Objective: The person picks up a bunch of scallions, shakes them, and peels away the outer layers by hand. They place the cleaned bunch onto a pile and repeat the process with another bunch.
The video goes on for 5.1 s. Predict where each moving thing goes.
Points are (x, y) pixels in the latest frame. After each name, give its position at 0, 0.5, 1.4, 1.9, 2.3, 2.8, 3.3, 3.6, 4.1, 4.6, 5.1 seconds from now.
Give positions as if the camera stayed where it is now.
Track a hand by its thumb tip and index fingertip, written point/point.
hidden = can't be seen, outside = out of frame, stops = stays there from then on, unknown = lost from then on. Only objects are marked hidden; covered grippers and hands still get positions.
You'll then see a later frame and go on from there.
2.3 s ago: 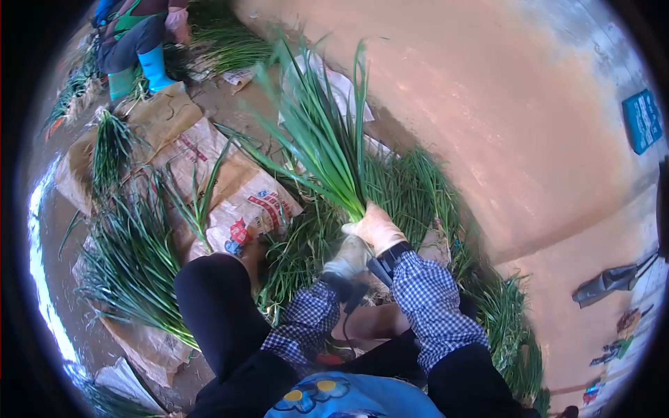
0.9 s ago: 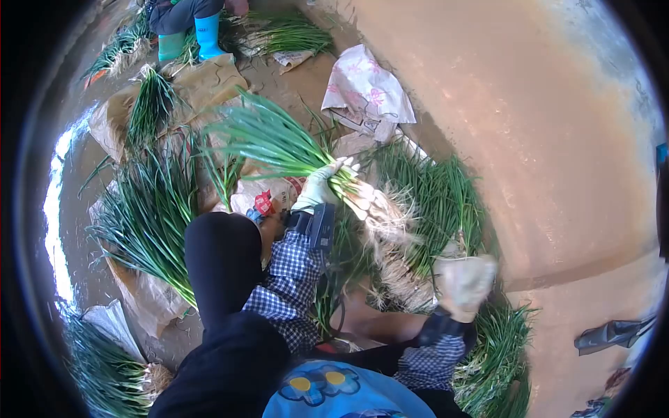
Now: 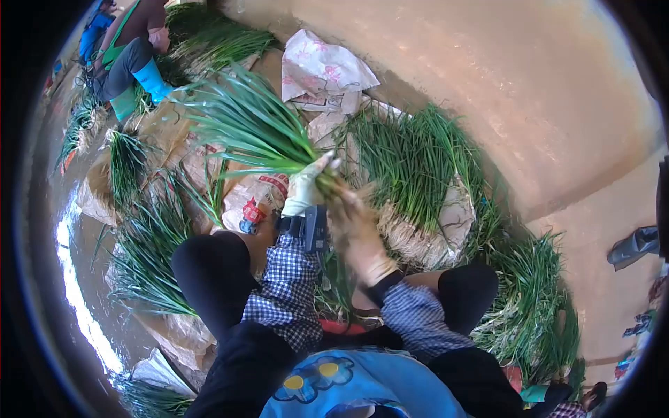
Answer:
bunch of scallions: (280, 146) (260, 127) (136, 312) (166, 290) hidden hidden hidden hidden hidden hidden hidden
large pile of rooted scallions: (413, 178) (413, 178) (413, 178) (413, 178) (413, 178) (413, 178) (428, 177) (435, 180) (423, 187) stops
bunch of scallions: hidden hidden hidden hidden hidden hidden hidden hidden (350, 192) (358, 188) (320, 156)
left hand: (318, 162)/(327, 155) (296, 114)/(293, 95) (164, 319)/(168, 317) (139, 285)/(129, 286) (369, 171)/(369, 161) (381, 192)/(374, 199) (398, 192)/(399, 200) (402, 211)/(407, 204) (366, 214)/(363, 208) (362, 206)/(361, 214) (324, 167)/(330, 175)
right hand: (337, 237)/(338, 215) (363, 222)/(364, 215) (367, 277)/(372, 270) (438, 227)/(432, 233) (372, 213)/(377, 215) (435, 216)/(435, 220) (406, 231)/(411, 231) (458, 212)/(457, 219) (408, 205)/(413, 215) (371, 194)/(364, 212) (354, 203)/(360, 223)

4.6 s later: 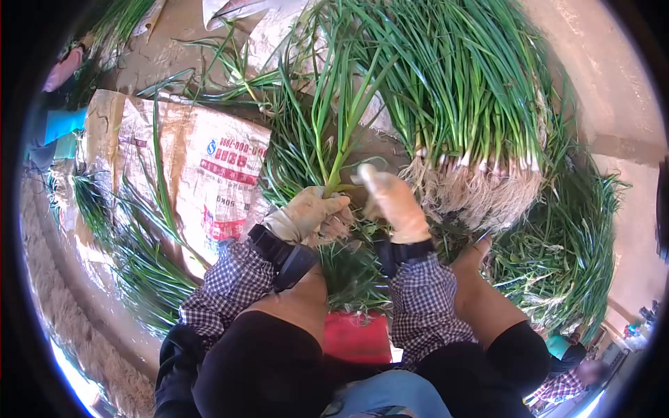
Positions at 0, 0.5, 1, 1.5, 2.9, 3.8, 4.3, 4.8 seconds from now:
bunch of scallions: (337, 157) (232, 131) (288, 160) (323, 154) (323, 158) (219, 135) (320, 164) (294, 148)
left hand: (347, 200)/(348, 211) (246, 154)/(267, 160) (307, 188)/(319, 190) (330, 183)/(345, 204) (338, 194)/(349, 206) (222, 186)/(229, 188) (342, 208)/(344, 216) (311, 169)/(322, 169)
right hand: (363, 170)/(360, 189) (336, 184)/(354, 213) (338, 171)/(332, 191) (340, 146)/(350, 162) (359, 181)/(353, 194) (402, 167)/(408, 188) (377, 174)/(362, 190) (393, 170)/(400, 179)

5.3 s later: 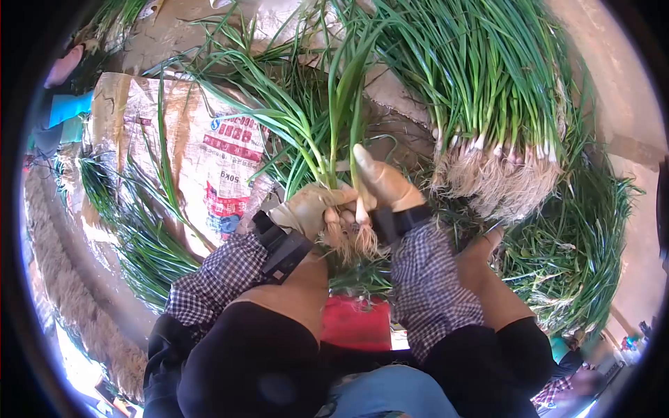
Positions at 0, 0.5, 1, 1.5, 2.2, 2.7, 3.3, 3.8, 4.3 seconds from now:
bunch of scallions: (332, 152) (268, 135) (222, 171) (240, 129) (256, 92) (337, 126) (301, 92) (356, 121) (323, 103)
left hand: (353, 188)/(362, 197) (290, 173)/(295, 177) (244, 214)/(248, 216) (243, 167)/(264, 173) (277, 132)/(295, 130) (357, 163)/(365, 173) (318, 142)/(325, 156) (380, 174)/(387, 183) (341, 153)/(347, 160)
right hand: (355, 151)/(343, 186) (333, 112)/(334, 132) (278, 186)/(272, 190) (325, 165)/(324, 166) (406, 136)/(412, 133) (396, 133)/(372, 151) (395, 128)/(406, 135) (398, 138)/(405, 153) (380, 133)/(382, 151)

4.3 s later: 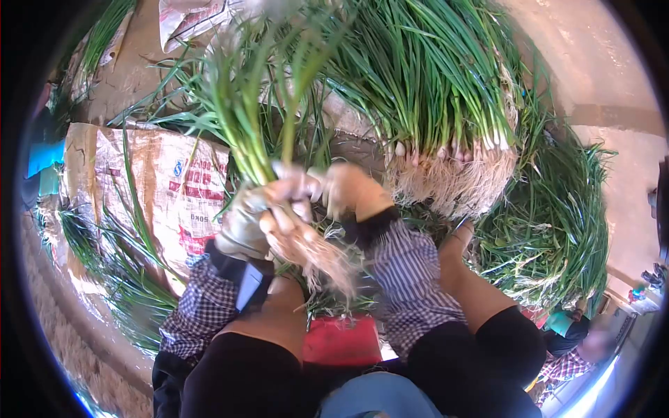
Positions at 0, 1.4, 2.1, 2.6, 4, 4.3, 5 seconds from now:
bunch of scallions: (256, 146) (263, 155) (282, 164) (238, 148) (243, 157) (234, 153) (246, 157)
left hand: (278, 190)/(287, 194) (287, 189)/(301, 199) (290, 204)/(314, 220) (257, 182)/(282, 178) (271, 192)/(276, 203) (259, 181)/(278, 167) (257, 191)/(271, 190)
right hand: (324, 158)/(331, 175) (302, 190)/(304, 190) (314, 152)/(291, 180) (353, 176)/(362, 163) (304, 155)/(313, 164) (354, 150)/(367, 134) (316, 175)/(327, 185)

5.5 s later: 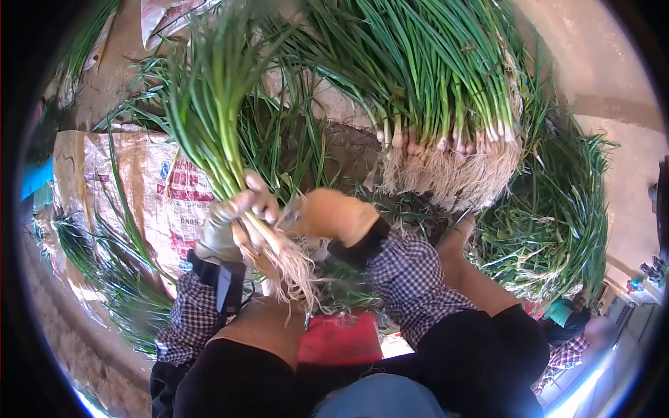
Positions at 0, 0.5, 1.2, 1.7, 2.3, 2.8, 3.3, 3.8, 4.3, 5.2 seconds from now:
bunch of scallions: (222, 152) (264, 151) (275, 166) (219, 157) (261, 169) (180, 176) (266, 158) (264, 160) (252, 154) (241, 160)
left hand: (245, 200)/(262, 181) (287, 190)/(302, 197) (303, 212)/(314, 219) (227, 201)/(257, 173) (282, 211)/(299, 217) (187, 238)/(206, 233) (291, 203)/(312, 201) (282, 208)/(302, 209) (277, 195)/(292, 200) (255, 200)/(276, 189)
right hand: (322, 171)/(326, 166) (300, 206)/(299, 203) (311, 155)/(329, 168) (384, 141)/(403, 147) (335, 158)/(306, 145) (328, 184)/(340, 185) (308, 217)/(306, 208) (301, 156)/(303, 173) (334, 144)/(336, 154) (379, 133)/(384, 143)

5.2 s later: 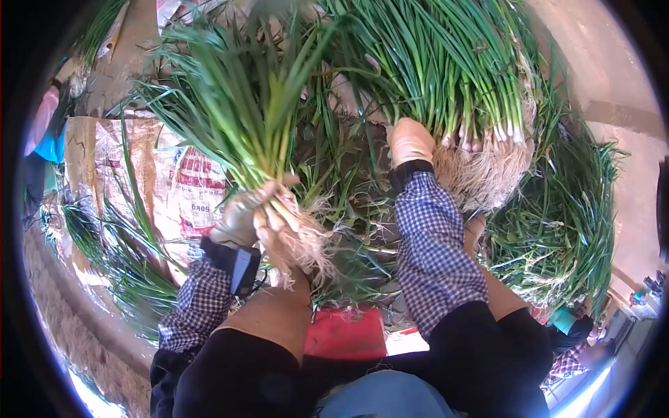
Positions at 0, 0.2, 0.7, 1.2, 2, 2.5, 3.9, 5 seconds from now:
bunch of scallions: (256, 146) (277, 152) (246, 160) (51, 281) (176, 154) (62, 154) hidden (180, 343)
left hand: (269, 186)/(290, 178) (299, 194)/(318, 199) (263, 200)/(284, 204) (72, 314)/(79, 276) (282, 212)/(287, 185) (110, 283)/(139, 224) unknown
right hand: (393, 128)/(398, 138) (346, 159)/(352, 170) (369, 137)/(366, 157) (373, 194)/(391, 170) (232, 201)/(244, 153) unknown

